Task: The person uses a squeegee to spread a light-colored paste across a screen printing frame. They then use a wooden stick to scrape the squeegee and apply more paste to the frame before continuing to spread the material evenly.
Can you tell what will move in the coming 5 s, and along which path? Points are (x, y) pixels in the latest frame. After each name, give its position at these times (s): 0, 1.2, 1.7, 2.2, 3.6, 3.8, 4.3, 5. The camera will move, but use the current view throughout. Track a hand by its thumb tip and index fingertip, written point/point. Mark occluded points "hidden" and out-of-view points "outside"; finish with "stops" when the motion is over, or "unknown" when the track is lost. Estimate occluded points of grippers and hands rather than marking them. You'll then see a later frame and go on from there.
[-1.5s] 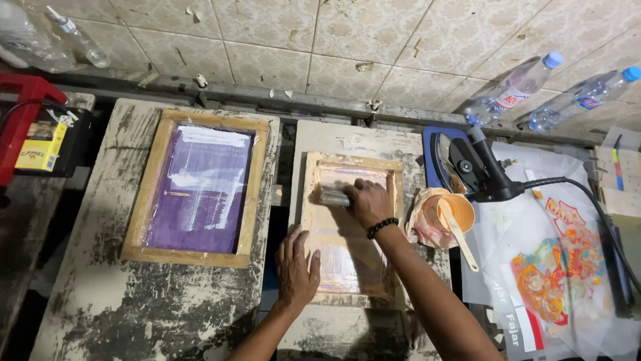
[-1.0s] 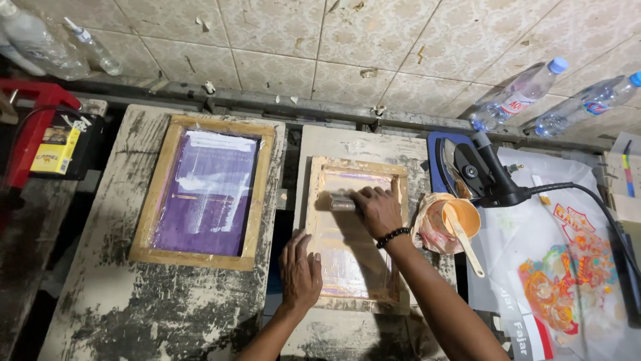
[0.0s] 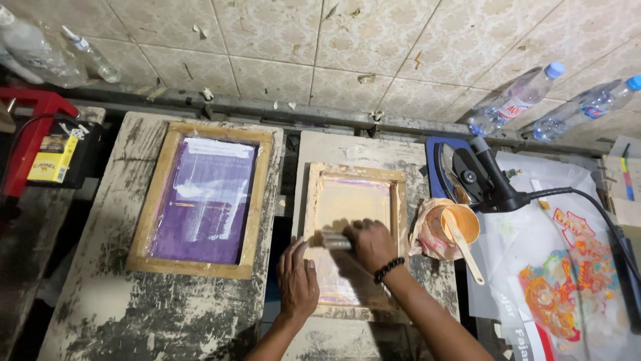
small metal-handled squeegee: (349, 242) (345, 197) (352, 212) (354, 207) (357, 190) (361, 199) (350, 264) (357, 233)
right hand: (342, 241)/(348, 235) (345, 194)/(343, 187) (354, 212)/(344, 199) (353, 201)/(351, 205) (355, 185)/(343, 177) (364, 200)/(355, 191) (353, 260)/(350, 257) (357, 227)/(347, 222)

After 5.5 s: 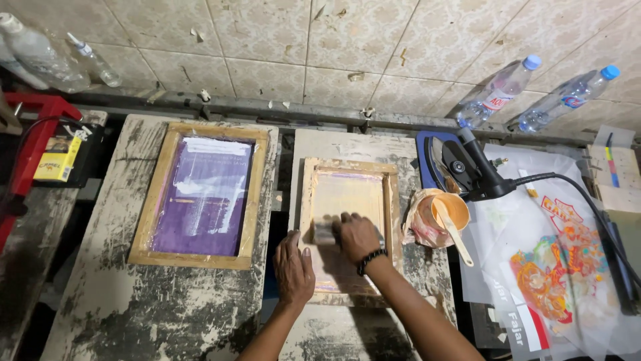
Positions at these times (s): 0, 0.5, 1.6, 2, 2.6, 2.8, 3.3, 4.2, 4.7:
small metal-handled squeegee: (342, 233) (347, 211) (353, 249) (346, 216) (340, 197) (342, 231) (347, 199) (343, 234) (346, 212)
right hand: (342, 233)/(338, 228) (347, 220)/(337, 201) (356, 246)/(349, 245) (345, 225)/(338, 207) (338, 197)/(336, 195) (337, 232)/(336, 226) (346, 200)/(339, 192) (346, 234)/(339, 231) (352, 221)/(338, 198)

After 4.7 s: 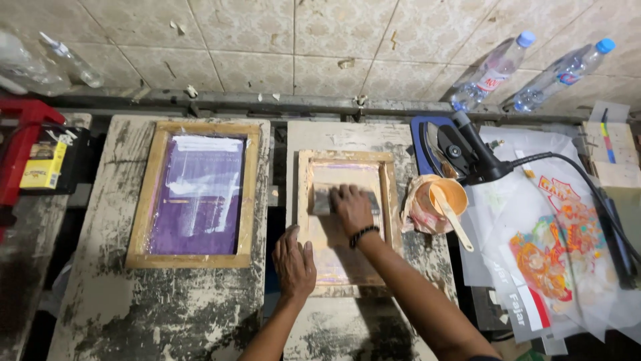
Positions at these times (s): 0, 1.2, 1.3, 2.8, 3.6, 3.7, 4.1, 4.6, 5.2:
small metal-handled squeegee: (344, 203) (356, 230) (350, 200) (346, 193) (341, 215) (344, 233) (348, 191) (350, 181) (346, 252)
right hand: (349, 211)/(334, 189) (359, 230)/(358, 227) (352, 200)/(343, 194) (346, 195)/(341, 190) (341, 211)/(343, 210) (346, 235)/(344, 230) (349, 195)/(344, 187) (356, 189)/(345, 178) (344, 257)/(344, 245)

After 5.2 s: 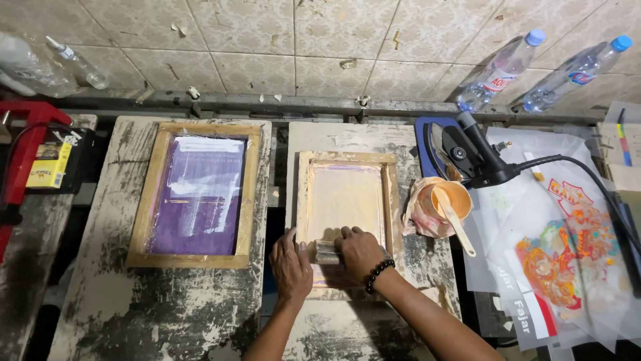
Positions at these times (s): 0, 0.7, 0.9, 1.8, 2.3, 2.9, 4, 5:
small metal-handled squeegee: (344, 254) (350, 195) (353, 178) (354, 216) (351, 214) (342, 229) (340, 184) (350, 228)
right hand: (341, 259)/(342, 247) (354, 203)/(346, 193) (350, 177)/(347, 171) (358, 227)/(351, 216) (359, 219)/(351, 210) (343, 234)/(336, 226) (338, 192)/(344, 186) (350, 231)/(347, 226)

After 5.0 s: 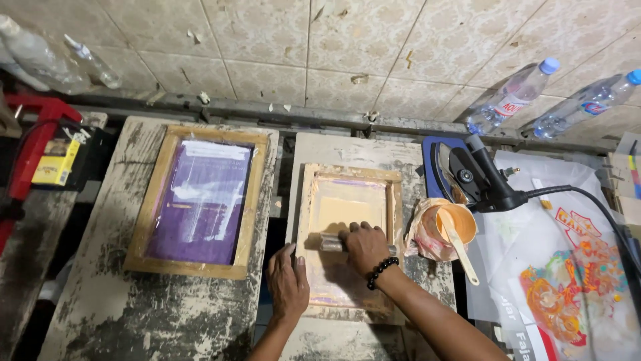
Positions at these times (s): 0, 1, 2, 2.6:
small metal-handled squeegee: (352, 245) (350, 212) (341, 257) (347, 254)
right hand: (351, 248)/(348, 242) (351, 216)/(346, 205) (343, 258)/(349, 258) (351, 257)/(340, 241)

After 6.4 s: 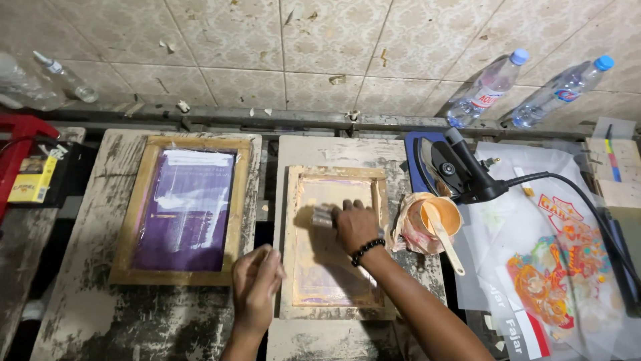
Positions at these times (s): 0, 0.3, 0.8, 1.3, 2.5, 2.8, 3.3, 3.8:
small metal-handled squeegee: (340, 217) (340, 245) (326, 201) (335, 228) (332, 256) (336, 220) (337, 183) (331, 264)
left hand: (278, 260)/(276, 285) (289, 258)/(277, 250) (289, 264)/(282, 251) stops
right hand: (344, 227)/(331, 211) (343, 248)/(334, 236) (325, 207)/(329, 207) (340, 237)/(337, 228) (334, 253)/(333, 250) (335, 234)/(330, 209) (339, 191)/(329, 181) (333, 262)/(335, 260)

